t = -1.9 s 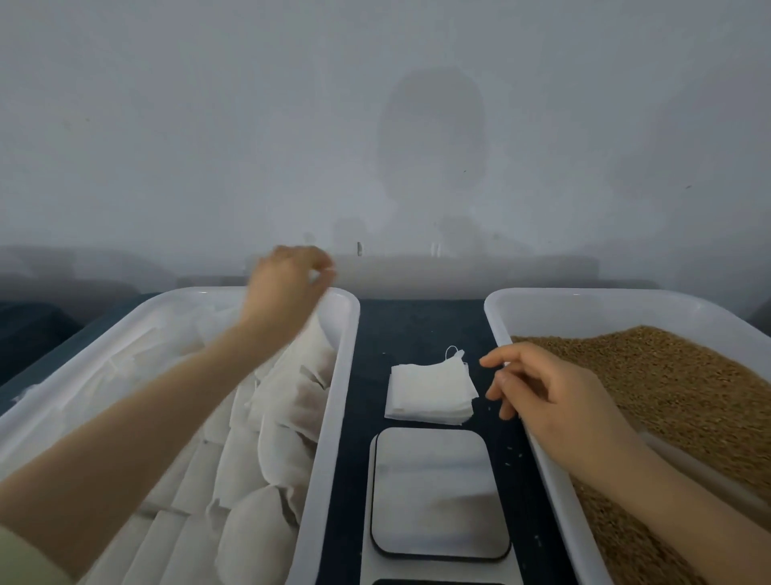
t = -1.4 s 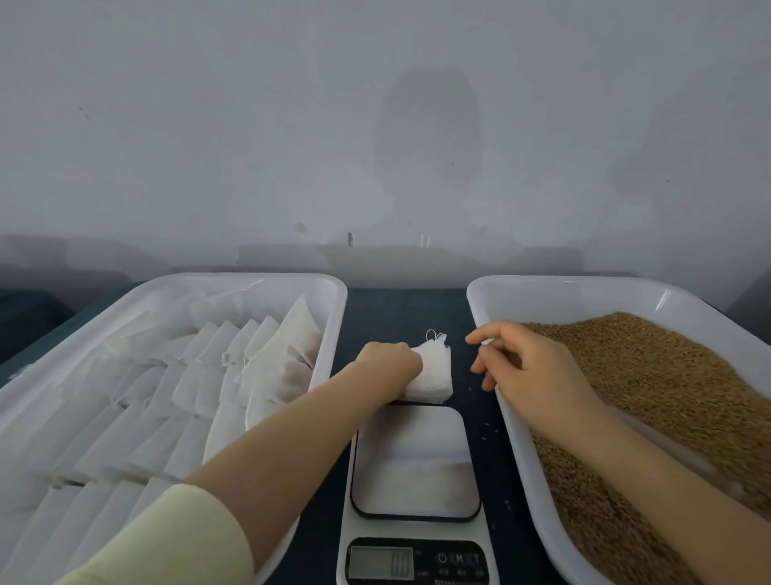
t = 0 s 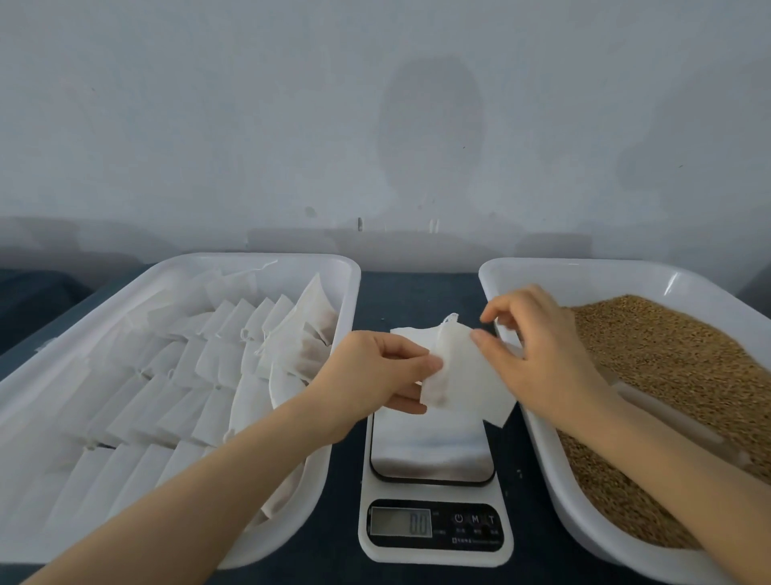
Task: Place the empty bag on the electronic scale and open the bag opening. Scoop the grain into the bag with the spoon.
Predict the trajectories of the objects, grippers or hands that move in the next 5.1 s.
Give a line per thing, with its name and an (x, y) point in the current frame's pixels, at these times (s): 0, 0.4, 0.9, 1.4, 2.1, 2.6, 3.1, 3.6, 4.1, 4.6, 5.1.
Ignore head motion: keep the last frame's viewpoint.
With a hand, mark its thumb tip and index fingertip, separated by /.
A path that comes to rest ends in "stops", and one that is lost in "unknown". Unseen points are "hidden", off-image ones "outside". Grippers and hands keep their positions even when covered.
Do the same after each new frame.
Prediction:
white drawstring filter bag: (467, 378) (445, 366) (445, 363) (449, 359) (448, 343) (441, 371) (445, 386) (446, 385) (446, 387) (442, 377) (424, 373)
clear plastic scoop: (632, 394) (632, 394) (632, 394) (632, 394) hidden hidden (621, 391) (601, 349) (569, 351) (584, 348) (569, 294)
left hand: (442, 361)/(441, 371) (453, 370)/(445, 379) (450, 366)/(438, 377) (461, 374)/(452, 383) (398, 334)/(383, 293) (473, 398)/(449, 323) (471, 405)/(448, 348) (474, 407)/(449, 350) (475, 409)/(452, 351) (469, 394)/(449, 333) (459, 377)/(432, 327)
right hand: (473, 329)/(481, 325) (442, 354)/(438, 363) (464, 347)/(462, 342) (464, 356)/(466, 379) (476, 344)/(467, 332) (451, 364)/(442, 369) (606, 401)/(630, 396) (591, 351)/(609, 343) (548, 348)/(564, 356) (561, 348)/(583, 360) (561, 305)/(567, 290)

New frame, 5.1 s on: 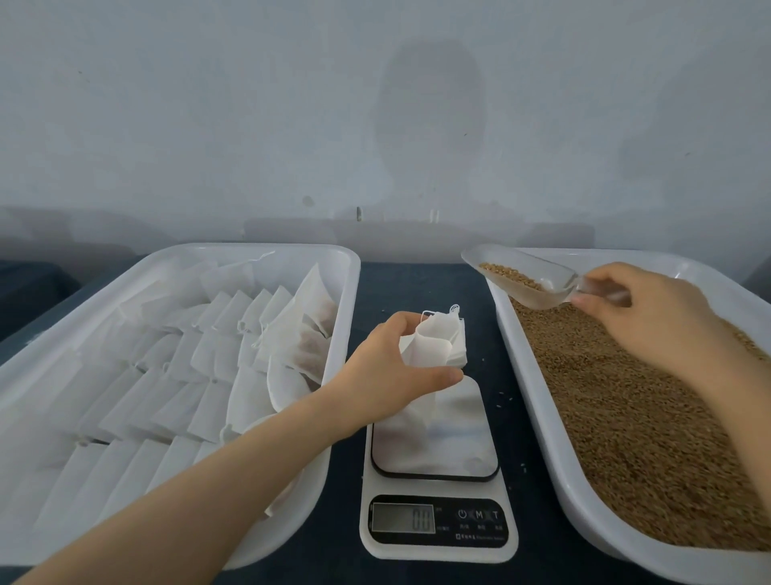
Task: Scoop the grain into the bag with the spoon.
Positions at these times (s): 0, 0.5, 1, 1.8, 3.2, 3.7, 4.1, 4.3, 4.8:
white drawstring filter bag: (426, 367) (428, 365) (433, 377) (429, 376) (436, 383) (435, 389) stops
clear plastic scoop: (576, 285) (570, 289) (559, 305) (548, 300) (521, 275) (593, 233) (612, 308) (605, 321) (576, 339)
left hand: (462, 370)/(434, 319) (462, 378)/(430, 322) (466, 394)/(436, 335) (470, 387)/(446, 339) (474, 377)/(446, 348) (469, 376)/(442, 345) (469, 379)/(442, 353) stops
right hand: (567, 296)/(573, 281) (582, 299)/(560, 270) (562, 315)/(545, 293) (556, 316)/(535, 294) (543, 265)/(527, 254) (593, 243)/(611, 228) (609, 307)/(626, 300) (598, 329)/(616, 318) (592, 351)/(581, 339)

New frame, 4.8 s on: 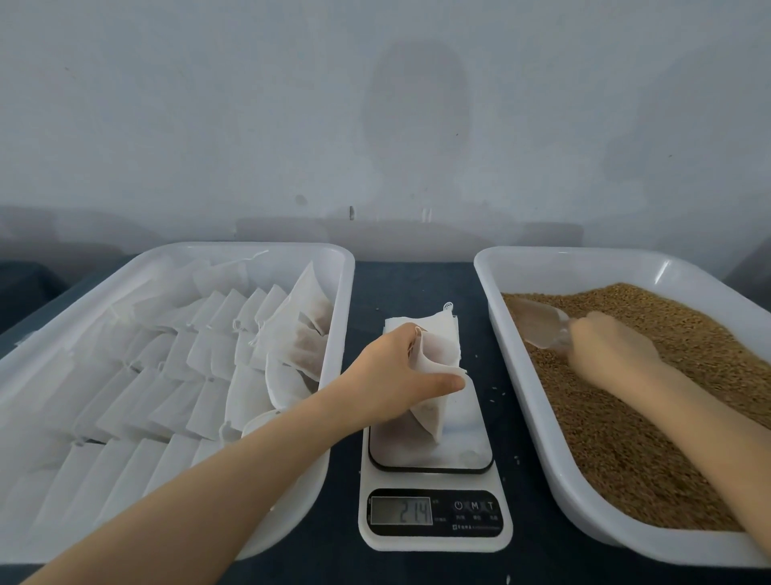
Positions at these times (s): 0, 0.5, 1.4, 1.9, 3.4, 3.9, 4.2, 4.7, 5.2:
clear plastic scoop: (566, 334) (569, 335) (593, 332) (607, 327) (585, 286) (547, 281) (533, 272) (508, 259) (508, 256)
left hand: (464, 374)/(436, 355) (464, 374)/(437, 352) (463, 375)/(440, 352) (465, 376)/(438, 356) (463, 374)/(439, 349) (467, 368)/(440, 341) (467, 368)/(435, 347) (466, 364)/(435, 341) (465, 366)/(436, 337)
right hand: (581, 346)/(571, 335) (557, 328)/(567, 346) (581, 337)/(600, 336) (598, 326)/(601, 322) (583, 302)/(571, 273) (545, 276)/(522, 254) (533, 267)/(509, 248) (537, 253)/(499, 240) (531, 250)/(495, 231)

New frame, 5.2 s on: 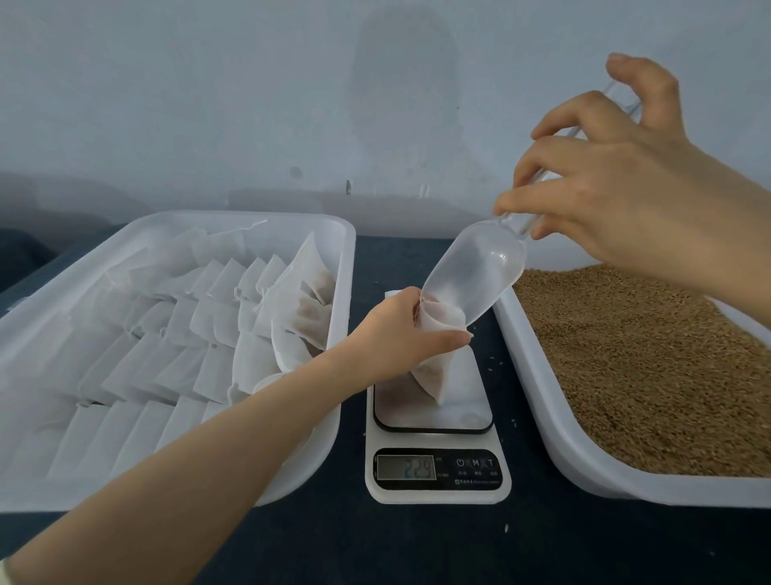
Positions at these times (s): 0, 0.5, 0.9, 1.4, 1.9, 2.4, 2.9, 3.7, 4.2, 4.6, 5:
clear plastic scoop: (518, 222) (546, 199) (567, 186) (632, 249) (598, 300) (618, 293) (616, 259) (531, 239) (614, 239) (596, 333) (598, 326)
right hand: (540, 216)/(507, 196) (563, 189)/(540, 161) (578, 173)/(558, 149) (643, 254)/(637, 250) (601, 302)/(592, 306) (606, 306)/(612, 288) (615, 279)/(608, 250) (549, 249)/(521, 228) (610, 247)/(612, 236) (587, 331)/(612, 339) (444, 330)/(431, 321)

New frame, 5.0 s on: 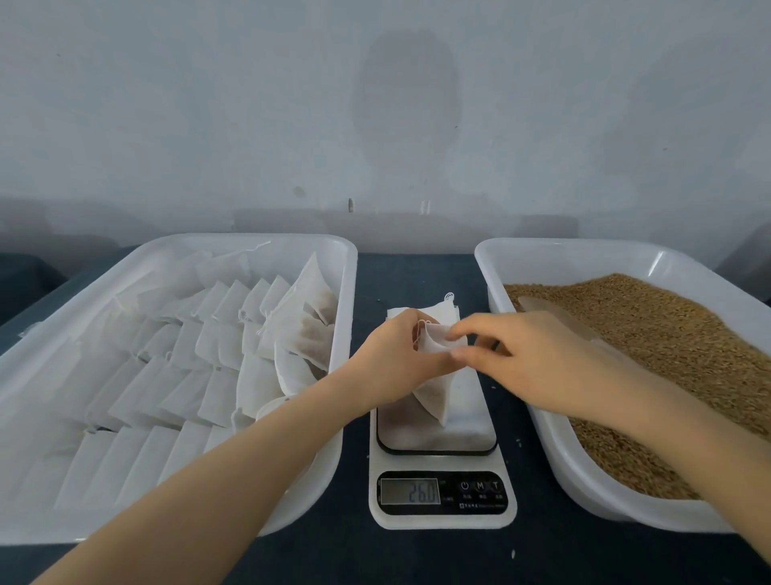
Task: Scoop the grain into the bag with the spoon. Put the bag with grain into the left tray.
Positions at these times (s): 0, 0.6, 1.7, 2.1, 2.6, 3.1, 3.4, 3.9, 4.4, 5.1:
white drawstring filter bag: (436, 374) (444, 352) (433, 364) (432, 363) (432, 364) (432, 364) (435, 369) (443, 370) (395, 298) (252, 275)
left hand: (471, 350)/(447, 329) (410, 327)/(414, 325) (417, 349)/(417, 344) (416, 352)/(415, 345) (415, 351)/(414, 342) (417, 355)/(415, 344) (428, 372)/(412, 370) (446, 363)/(438, 351) (391, 296)/(362, 319) (242, 280)/(234, 288)
right hand: (444, 352)/(431, 343) (476, 322)/(466, 299) (465, 340)/(455, 328) (465, 340)/(456, 329) (465, 342)/(455, 330) (463, 343)/(456, 335) (457, 346)/(452, 345) (441, 372)/(455, 373) (453, 347)/(447, 342) (454, 343)/(443, 342)

